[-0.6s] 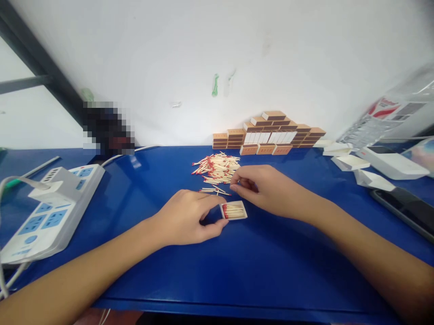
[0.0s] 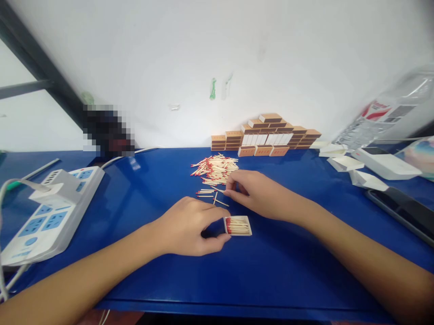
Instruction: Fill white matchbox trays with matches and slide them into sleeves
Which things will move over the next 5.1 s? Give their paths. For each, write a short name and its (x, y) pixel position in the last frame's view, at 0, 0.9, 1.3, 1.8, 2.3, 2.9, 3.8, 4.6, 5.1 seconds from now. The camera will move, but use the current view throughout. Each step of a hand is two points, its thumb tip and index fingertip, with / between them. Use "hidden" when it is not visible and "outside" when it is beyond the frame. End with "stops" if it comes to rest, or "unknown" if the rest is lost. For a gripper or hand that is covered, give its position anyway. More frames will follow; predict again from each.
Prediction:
white matchbox tray filled with matches: (238, 226) (239, 228) (238, 229) (238, 227) (233, 215) (227, 203) (229, 209) stops
red-tipped match: (222, 203) (222, 203) (222, 203) (221, 201) (225, 190) (226, 201) hidden hidden hidden
red-tipped match: (218, 190) (218, 190) (218, 190) (218, 190) (218, 190) (218, 190) (225, 195) (228, 205) (228, 207)
left hand: (225, 235)/(229, 225) (225, 236)/(231, 226) (225, 237)/(230, 226) (224, 235)/(227, 226) (221, 226)/(226, 215) (219, 214)/(221, 200) (220, 219)/(222, 207) stops
right hand: (227, 191)/(232, 195) (225, 185)/(221, 188) (222, 193)/(225, 196) (224, 201)/(227, 202) (230, 188)/(233, 193) (228, 202)/(233, 205) (231, 190)/(238, 195) (232, 203)/(236, 208) (233, 205)/(234, 211)

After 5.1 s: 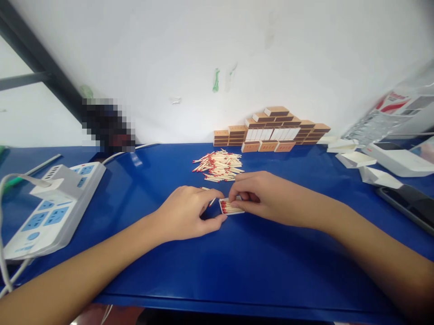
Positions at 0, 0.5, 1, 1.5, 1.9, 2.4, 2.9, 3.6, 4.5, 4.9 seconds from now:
white matchbox tray filled with matches: (231, 206) (232, 199) (229, 195) (229, 203) (229, 202) (230, 202) (229, 203) (203, 165) stops
left hand: (223, 217)/(224, 203) (223, 211)/(223, 198) (221, 207)/(221, 196) (222, 211)/(222, 203) (221, 212)/(221, 202) (221, 212)/(221, 200) (220, 212)/(220, 200) (197, 176)/(193, 166) stops
right hand: (236, 202)/(237, 208) (243, 171)/(247, 176) (237, 184)/(241, 188) (231, 198)/(236, 202) (232, 199)/(240, 204) (234, 198)/(242, 203) (242, 200)/(239, 207) (221, 201)/(217, 199) (207, 194)/(209, 196) (206, 194)/(209, 195)

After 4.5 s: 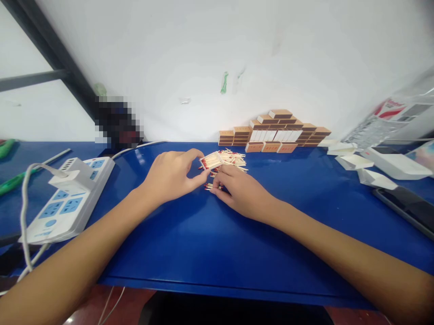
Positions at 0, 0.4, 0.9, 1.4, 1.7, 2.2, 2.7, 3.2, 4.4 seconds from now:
white matchbox tray filled with matches: (212, 161) (212, 161) (214, 165) (227, 184) (228, 184) (217, 169) stops
small bunch of red-tipped matches: (213, 188) (214, 189) (219, 190) (227, 182) (228, 181) hidden hidden hidden hidden
pair of red-tipped matches: hidden hidden hidden hidden hidden (217, 186) (217, 186) (224, 191) (228, 187)
left hand: (206, 171)/(202, 161) (205, 171)/(202, 161) (207, 175)/(204, 164) (222, 193)/(219, 181) (222, 193)/(220, 182) (211, 179)/(210, 170) (207, 177)/(206, 170) (209, 179)/(207, 171) (211, 179)/(208, 172)
right hand: (214, 190)/(216, 191) (213, 190)/(216, 191) (222, 189)/(225, 192) (231, 181)/(234, 184) (235, 180)/(235, 182) (238, 174)/(240, 178) (226, 183)/(225, 188) (235, 183)/(228, 190) (230, 190)/(237, 192)

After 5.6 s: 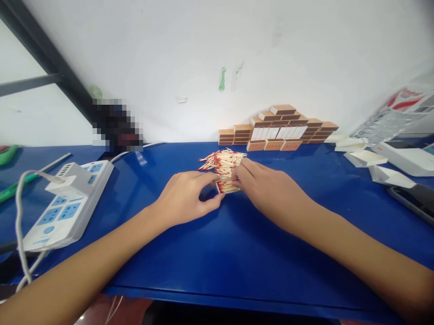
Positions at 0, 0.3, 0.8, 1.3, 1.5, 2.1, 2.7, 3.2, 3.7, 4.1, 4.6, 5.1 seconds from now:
white matchbox tray filled with matches: (228, 186) (228, 187) (228, 186) (232, 197) (228, 191) (228, 191) (227, 191) (226, 192) (226, 192) (226, 191) (230, 191) (229, 183)
red-tipped match: hidden hidden (240, 177) (239, 180) (241, 179) (228, 188) (227, 189) hidden hidden hidden hidden hidden
left hand: (220, 195)/(220, 183) (221, 196)/(220, 184) (220, 195)/(221, 183) (224, 205)/(226, 193) (222, 201)/(222, 190) (221, 201)/(222, 192) (221, 200)/(221, 192) (221, 201)/(219, 190) (221, 200)/(219, 191) (220, 201)/(219, 192) (223, 201)/(221, 191) (222, 195)/(220, 183)
right hand: (240, 182)/(239, 183) (239, 185)/(234, 185) (253, 161)/(253, 163) (246, 178)/(246, 181) (250, 176)/(251, 180) (236, 187)/(237, 187) (235, 188)/(232, 191) (234, 193)/(234, 198) (236, 194)/(229, 197) (237, 193)/(231, 198) (337, 119)/(336, 120) (328, 126)/(334, 128)

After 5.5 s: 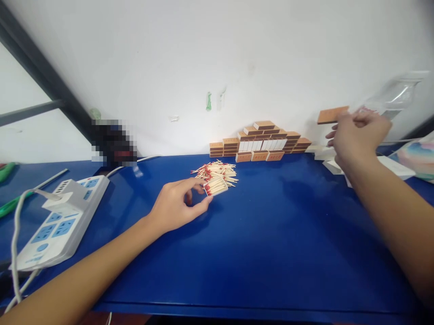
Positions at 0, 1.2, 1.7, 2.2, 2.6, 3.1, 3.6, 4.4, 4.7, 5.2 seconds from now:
orange-brown matchbox sleeve: (333, 116) (231, 172) (218, 183) (219, 178) (213, 141) (217, 142) stops
left hand: (209, 198)/(207, 186) (206, 191)/(206, 177) (214, 201)/(209, 177) (212, 191)/(211, 177) (210, 147)/(207, 142) (210, 151)/(209, 142) (200, 183)/(204, 175) (221, 217)/(217, 191) (215, 214)/(216, 203) (213, 213)/(215, 201)
right hand: (340, 116)/(331, 120) (237, 169)/(247, 179) (225, 182)/(215, 170) (230, 180)/(223, 170) (257, 153)/(258, 157) (283, 150)/(286, 154) (327, 153)/(331, 147) (238, 209)/(234, 211) (229, 191)/(228, 191) (224, 187)/(228, 189)

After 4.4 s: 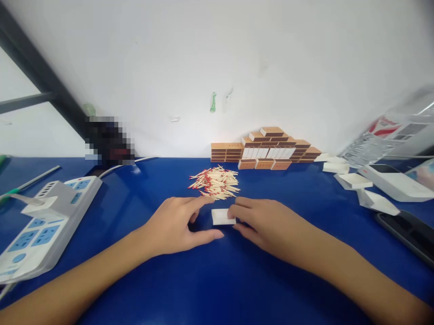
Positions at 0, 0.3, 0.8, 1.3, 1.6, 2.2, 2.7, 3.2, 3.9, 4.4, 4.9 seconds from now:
few red-tipped matches: hidden hidden (221, 195) (230, 200) (229, 199) (230, 198) (221, 211) (220, 217) (217, 219) (219, 220) (220, 222)
left hand: (219, 234)/(217, 203) (213, 228)/(214, 215) (211, 227)/(214, 213) (210, 227)/(213, 213) (210, 227)/(213, 211) (210, 225)/(213, 210) (209, 225)/(213, 210) (211, 228)/(213, 212) stops
right hand: (239, 225)/(234, 226) (230, 204)/(229, 204) (224, 197)/(228, 199) (239, 200)/(243, 204) (236, 200)/(241, 202) (237, 199)/(242, 201) (229, 211)/(234, 214) (225, 217)/(228, 219) (225, 216)/(224, 219) (229, 218)/(231, 223) (234, 218)/(235, 221)

